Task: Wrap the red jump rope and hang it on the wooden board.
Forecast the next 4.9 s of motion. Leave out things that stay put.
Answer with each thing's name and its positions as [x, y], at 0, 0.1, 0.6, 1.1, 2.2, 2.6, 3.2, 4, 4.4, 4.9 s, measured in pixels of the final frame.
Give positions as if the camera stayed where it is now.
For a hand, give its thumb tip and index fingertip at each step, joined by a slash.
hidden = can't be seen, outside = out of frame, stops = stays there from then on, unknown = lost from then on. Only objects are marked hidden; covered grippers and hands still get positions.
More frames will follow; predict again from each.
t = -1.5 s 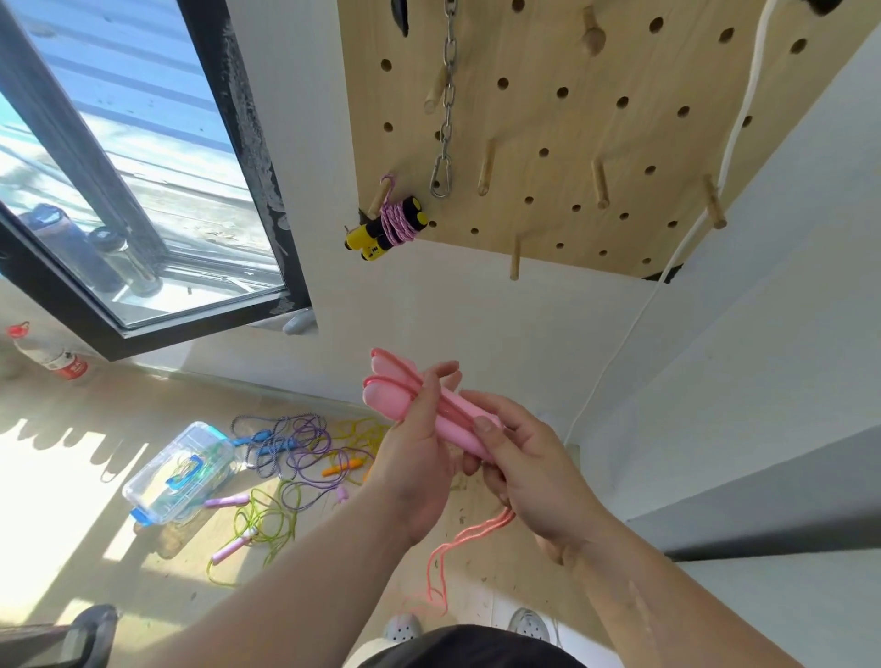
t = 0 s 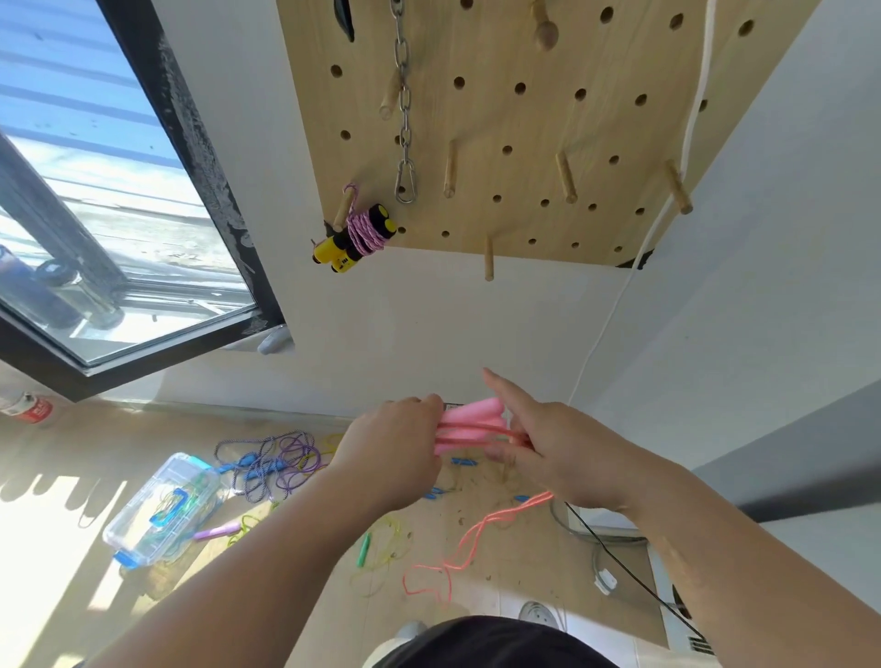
red jump rope with pink handles: [454, 427] [455, 427] [467, 441] [476, 508] [475, 383] [464, 400] [455, 412] [475, 475] [456, 403] [520, 407]
left hand: [431, 434]/[431, 423] [427, 434]/[428, 425] [434, 473]/[433, 462] [423, 512]/[427, 510] [474, 436]/[469, 418] [453, 464]/[464, 442] [467, 459]/[478, 427] [458, 505]/[461, 494] [451, 425]/[442, 421] [539, 403]/[522, 399]
right hand: [485, 441]/[477, 365] [494, 438]/[484, 371] [518, 456]/[494, 460] [512, 494]/[533, 479] [543, 397]/[543, 420] [554, 393]/[537, 448] [549, 404]/[540, 423] [503, 427]/[523, 436] [485, 389]/[489, 400] [589, 403]/[563, 385]

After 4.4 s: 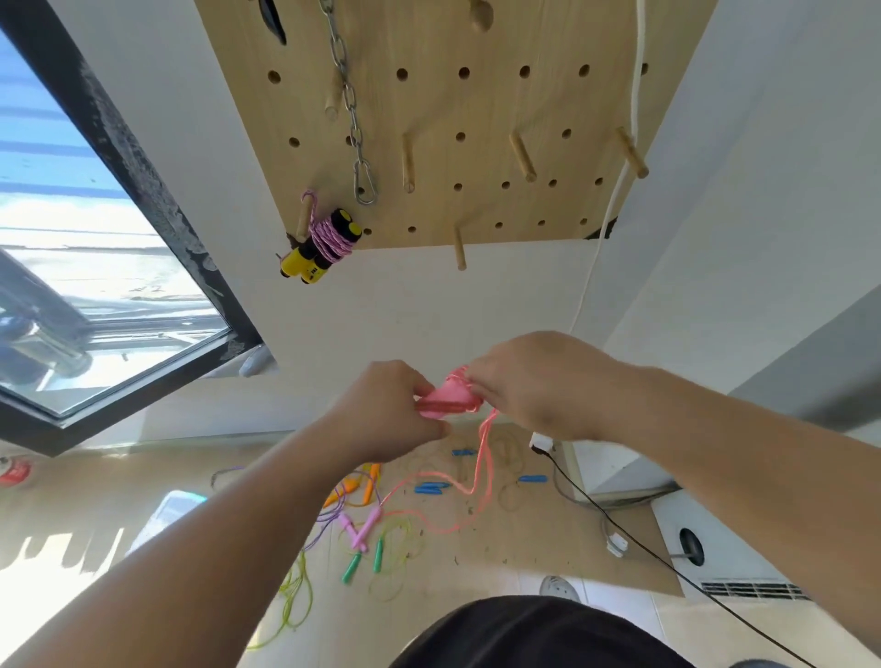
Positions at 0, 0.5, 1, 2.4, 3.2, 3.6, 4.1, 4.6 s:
red jump rope with pink handles: [447, 398] [511, 392] [631, 401] [689, 352] [613, 352] [633, 336] [679, 389] [610, 383]
left hand: [446, 420]/[436, 417] [528, 386]/[512, 383] [668, 396]/[645, 405] [746, 344]/[719, 352] [598, 374]/[575, 368] [654, 333]/[616, 346] [726, 401]/[676, 397] [607, 389]/[596, 389]
right hand: [474, 379]/[479, 390] [577, 378]/[549, 364] [640, 379]/[640, 395] [715, 341]/[692, 358] [644, 339]/[684, 361] [680, 361]/[672, 359] [672, 379]/[684, 383] [621, 362]/[607, 380]

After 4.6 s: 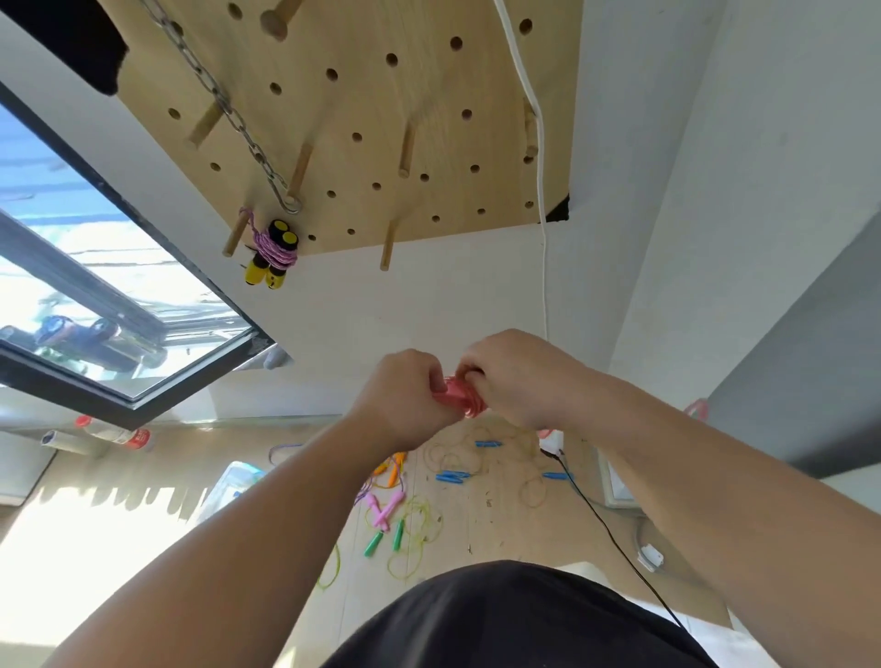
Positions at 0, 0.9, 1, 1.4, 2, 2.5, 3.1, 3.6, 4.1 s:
red jump rope with pink handles: [460, 394] [470, 372] [470, 371] [475, 336] [499, 359] [504, 312] [513, 316] [504, 307] [503, 300]
left hand: [461, 400]/[438, 400] [464, 368]/[495, 386] [463, 368]/[501, 387] [489, 388]/[459, 338] [475, 405]/[465, 363] [503, 369]/[483, 344] [499, 329]/[546, 358] [515, 382]/[472, 312] [501, 357]/[480, 346]
right hand: [470, 372]/[461, 390] [486, 378]/[487, 347] [489, 377]/[485, 347] [484, 343]/[496, 314] [515, 312]/[512, 335] [536, 288]/[515, 271] [542, 321]/[512, 323] [518, 301]/[513, 332] [515, 300]/[502, 318]

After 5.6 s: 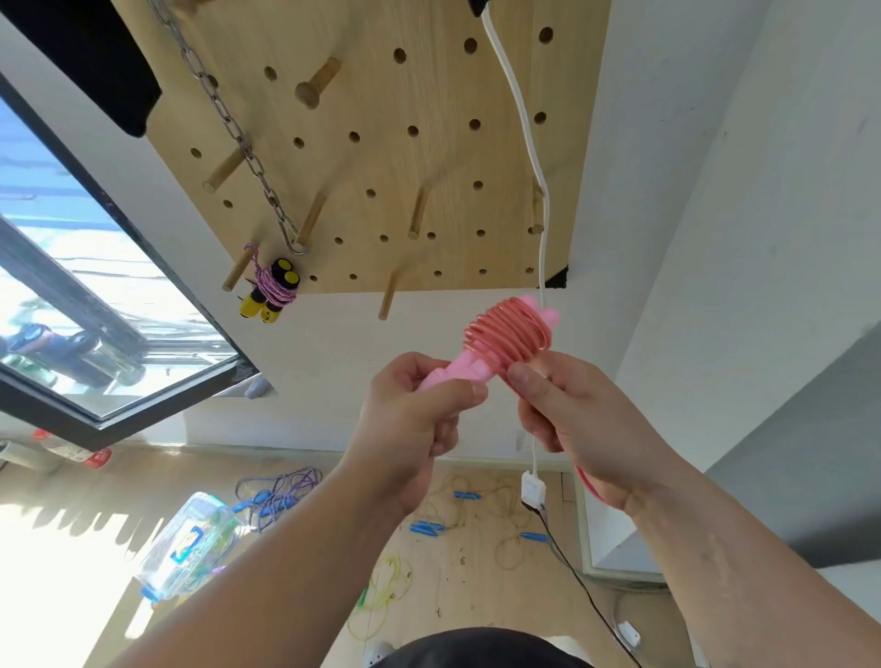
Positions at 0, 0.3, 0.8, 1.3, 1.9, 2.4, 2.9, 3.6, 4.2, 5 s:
red jump rope with pink handles: [493, 347] [498, 362] [487, 346] [493, 358] [468, 346] [476, 356] [488, 385] [448, 449] [450, 508] [448, 507]
left hand: [485, 400]/[451, 385] [478, 405]/[491, 411] [440, 345]/[452, 370] [447, 353]/[484, 387] [495, 408]/[475, 388] [437, 358]/[487, 390] [500, 452]/[461, 351] [482, 399]/[460, 417] [488, 478]/[482, 471] [493, 462]/[492, 467]
right hand: [511, 359]/[511, 379] [505, 376]/[492, 365] [500, 366]/[485, 338] [549, 390]/[487, 369] [500, 364]/[489, 375] [493, 356]/[502, 378] [513, 361]/[536, 405] [476, 459]/[501, 507] [477, 456]/[494, 455] [521, 457]/[520, 457]

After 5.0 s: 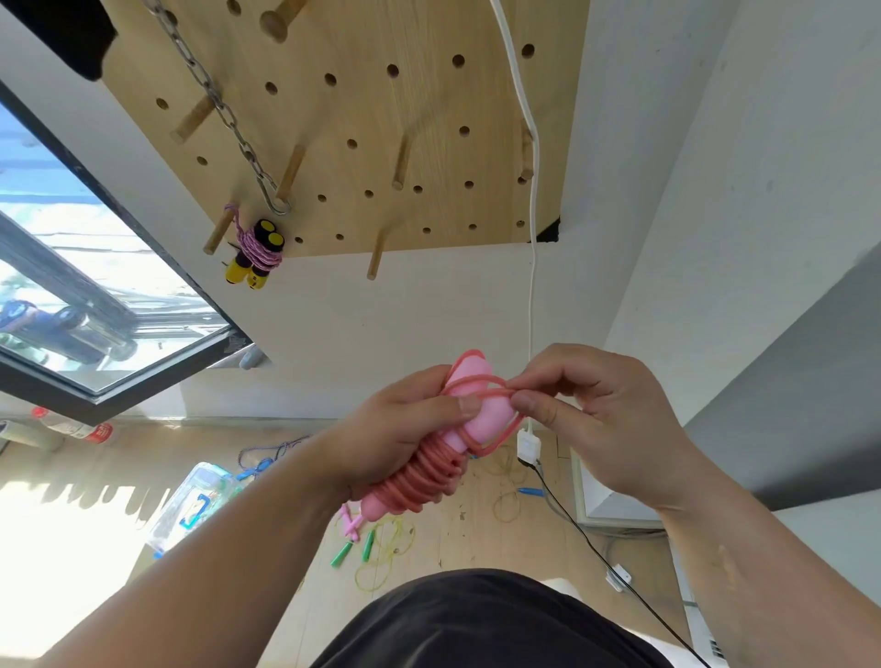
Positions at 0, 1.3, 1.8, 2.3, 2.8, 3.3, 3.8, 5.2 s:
red jump rope with pink handles: [438, 448] [461, 402] [472, 407] [457, 418] [459, 393] [448, 390] [351, 366] [116, 254]
left hand: [481, 403]/[482, 410] [475, 351]/[481, 359] [478, 360]/[489, 365] [467, 360]/[474, 365] [470, 349]/[464, 356] [457, 337]/[473, 338] [321, 314]/[370, 319] [93, 224]/[134, 253]
right hand: [510, 397]/[508, 396] [482, 341]/[491, 344] [494, 343]/[501, 351] [468, 382]/[481, 372] [430, 408]/[465, 356] [421, 389]/[461, 359] [369, 331]/[357, 343] [118, 228]/[122, 232]

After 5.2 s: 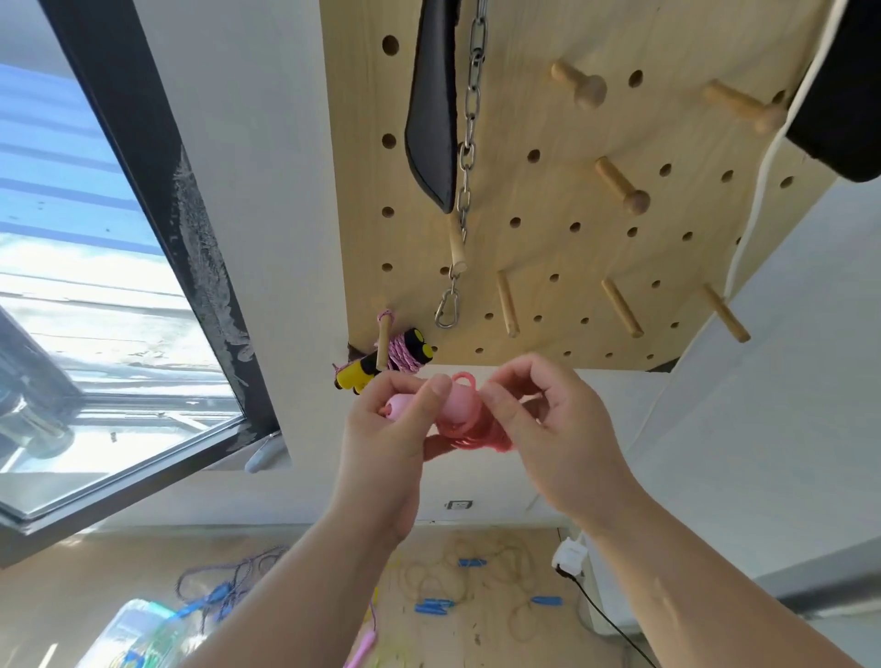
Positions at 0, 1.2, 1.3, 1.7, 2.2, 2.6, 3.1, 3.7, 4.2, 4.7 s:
red jump rope with pink handles: [460, 415] [486, 384] [489, 365] [488, 363] [472, 332] [474, 303] [469, 294] [471, 293] [462, 289] [466, 270]
left hand: [449, 380]/[436, 402] [490, 351]/[484, 354] [475, 347]/[470, 353] [477, 345]/[465, 362] [461, 302]/[467, 313] [446, 260]/[444, 272] [444, 256]/[441, 264] [453, 258]/[443, 264] [438, 268]/[432, 270] [440, 257]/[433, 262]
right hand: [481, 388]/[487, 393] [492, 337]/[486, 331] [514, 320]/[512, 322] [491, 356]/[486, 354] [482, 305]/[475, 314] [479, 271]/[470, 277] [477, 262]/[468, 269] [470, 260]/[465, 265] [469, 258]/[465, 271] [473, 251]/[468, 252]

